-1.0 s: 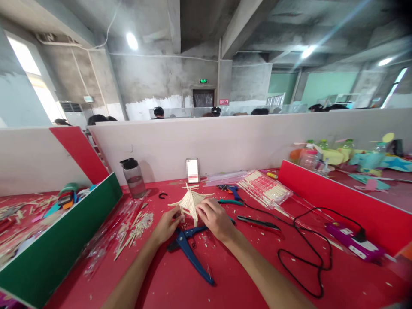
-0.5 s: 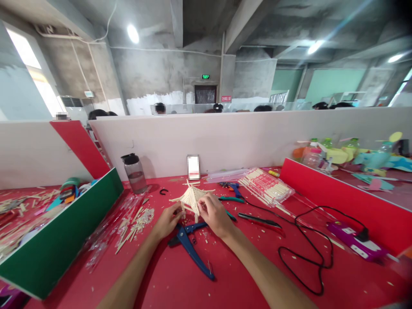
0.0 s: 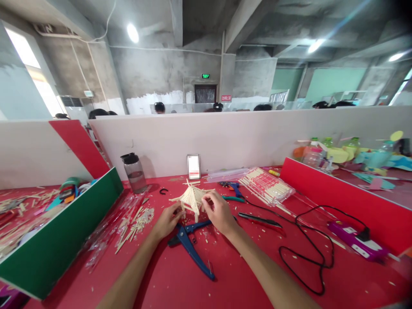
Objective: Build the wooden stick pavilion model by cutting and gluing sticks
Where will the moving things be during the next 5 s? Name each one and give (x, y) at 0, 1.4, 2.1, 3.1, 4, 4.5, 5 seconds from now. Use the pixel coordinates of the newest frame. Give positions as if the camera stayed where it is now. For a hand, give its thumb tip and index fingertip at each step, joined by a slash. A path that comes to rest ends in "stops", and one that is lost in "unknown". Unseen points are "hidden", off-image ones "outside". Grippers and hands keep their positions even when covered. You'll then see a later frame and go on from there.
right hand: (205, 200)/(203, 202) (206, 213)/(206, 208) (205, 207)/(202, 207) (200, 204)/(199, 206) stops

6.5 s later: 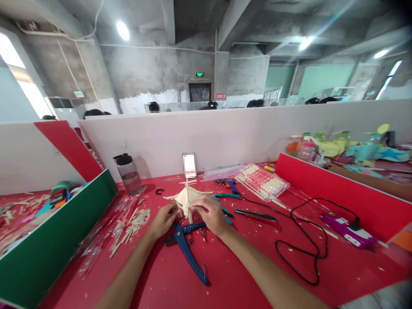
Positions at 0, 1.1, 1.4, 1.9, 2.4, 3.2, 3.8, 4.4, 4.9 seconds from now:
wooden stick pavilion model: (187, 197) (187, 197) (188, 197) (180, 192) stops
short wooden stick piece: hidden hidden (195, 202) (193, 207) (189, 216) (188, 214) (188, 215) (181, 215) (181, 215)
left hand: (181, 211)/(180, 216) (181, 209)/(182, 212) (180, 209)/(181, 212) (174, 204)/(174, 204) (162, 201)/(161, 204) (184, 220)/(188, 215) (184, 217)/(189, 218) (180, 214)/(182, 216) (179, 213)/(181, 215)
right hand: (194, 206)/(191, 209) (195, 204)/(195, 206) (199, 203)/(199, 205) (196, 208)/(197, 210) (192, 217)/(191, 218) (193, 215)/(192, 215) (201, 205)/(200, 204) (235, 190)/(236, 187) (235, 190)/(238, 187)

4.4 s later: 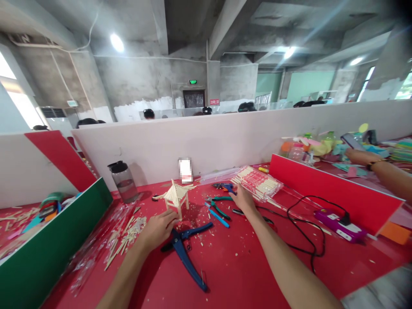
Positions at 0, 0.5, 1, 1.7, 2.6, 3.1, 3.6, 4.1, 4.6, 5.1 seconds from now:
blue hot glue gun: (226, 187) (227, 187) (230, 178) (209, 191) (200, 204) stops
right hand: (231, 193)/(232, 190) (232, 193)/(234, 190) (236, 186)/(237, 181) (205, 197)/(205, 204) (195, 208)/(203, 213) (194, 208)/(202, 211) (194, 207)/(202, 211) (194, 210)/(201, 212) (196, 206)/(200, 210) (195, 207)/(199, 211)

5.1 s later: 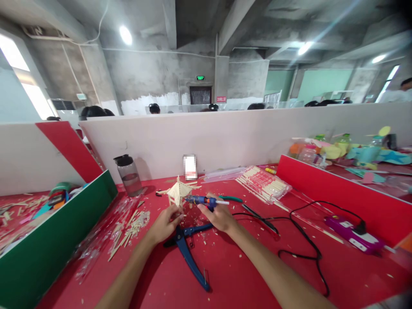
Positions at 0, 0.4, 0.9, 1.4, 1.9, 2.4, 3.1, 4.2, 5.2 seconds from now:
blue hot glue gun: (204, 202) (205, 202) (204, 202) (204, 201) (206, 201) (207, 200) (210, 200) (234, 177) (234, 187)
right hand: (200, 204)/(204, 208) (200, 204)/(205, 208) (200, 203)/(203, 207) (200, 203)/(202, 206) (202, 204)/(205, 207) (203, 203)/(206, 207) (206, 204)/(209, 208) (230, 188)/(232, 185) (238, 194)/(240, 189)

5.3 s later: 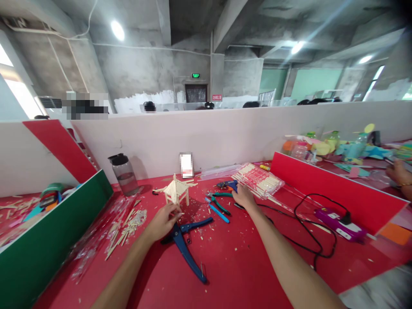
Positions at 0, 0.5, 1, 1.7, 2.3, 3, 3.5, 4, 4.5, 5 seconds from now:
short wooden stick piece: (180, 213) (179, 213) (181, 218) (180, 216) (185, 208) (187, 200) (186, 201) hidden hidden hidden
left hand: (182, 213)/(181, 217) (179, 213)/(179, 216) (179, 218)/(177, 223) (179, 215)/(180, 219) (166, 203)/(165, 195) (173, 205)/(173, 204) (174, 205)/(175, 204) (175, 206)/(175, 207) stops
right hand: (234, 191)/(236, 187) (235, 190)/(238, 186) (187, 220)/(183, 214) (185, 217)/(184, 217) (188, 209)/(188, 211) (190, 203)/(190, 205) (189, 202)/(190, 206) (188, 203)/(190, 206) (190, 203)/(190, 203) (188, 204)/(186, 203)

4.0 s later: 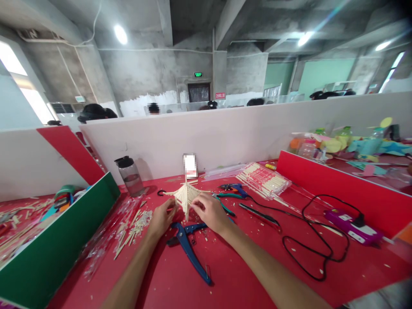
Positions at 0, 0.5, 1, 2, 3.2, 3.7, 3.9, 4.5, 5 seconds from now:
left hand: (179, 207)/(180, 207) (179, 207)/(179, 207) (179, 208)/(179, 209) (179, 208)/(180, 210) (179, 208)/(181, 207) (172, 202)/(173, 201) (173, 203)/(173, 201) (176, 204)/(178, 200) (175, 204)/(176, 199)

